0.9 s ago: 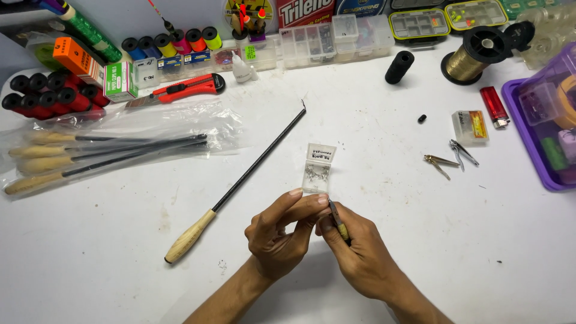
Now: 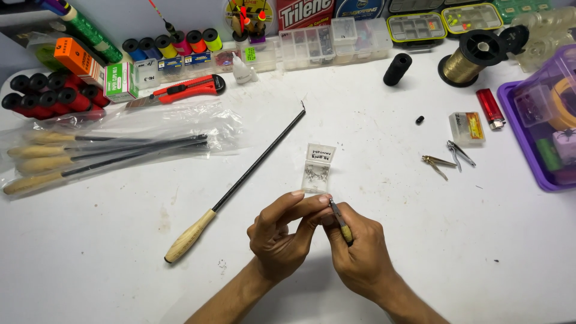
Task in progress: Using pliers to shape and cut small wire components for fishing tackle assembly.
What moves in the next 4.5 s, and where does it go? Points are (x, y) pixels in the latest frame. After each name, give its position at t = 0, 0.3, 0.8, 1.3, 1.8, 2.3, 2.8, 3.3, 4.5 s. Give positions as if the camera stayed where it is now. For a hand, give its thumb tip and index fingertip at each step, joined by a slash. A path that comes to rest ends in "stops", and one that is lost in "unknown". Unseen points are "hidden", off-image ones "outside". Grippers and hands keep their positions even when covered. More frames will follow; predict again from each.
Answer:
small black-handled pliers: (344, 229) (345, 228) (324, 202) (326, 200) (329, 198) (330, 200) (327, 204) (326, 210) (339, 202)
small clear hook box with labeled lid: (318, 168) (318, 168) (318, 168) (325, 157) (330, 158) (331, 161) (326, 159) (323, 166) (323, 166)
left hand: (324, 211)/(299, 198) (324, 208)/(304, 194) (321, 177)/(318, 155) (322, 176)/(324, 165) (321, 176)/(327, 168) (320, 176)/(327, 167) (312, 163)/(316, 158) (330, 129)/(337, 124) (311, 144)/(309, 142)
right hand: (327, 219)/(327, 231) (324, 216)/(331, 232) (306, 200)/(314, 211) (314, 200)/(326, 208) (316, 202)/(330, 209) (317, 204)/(331, 210) (319, 199)/(294, 202) (317, 204)/(293, 210) (332, 194)/(307, 193)

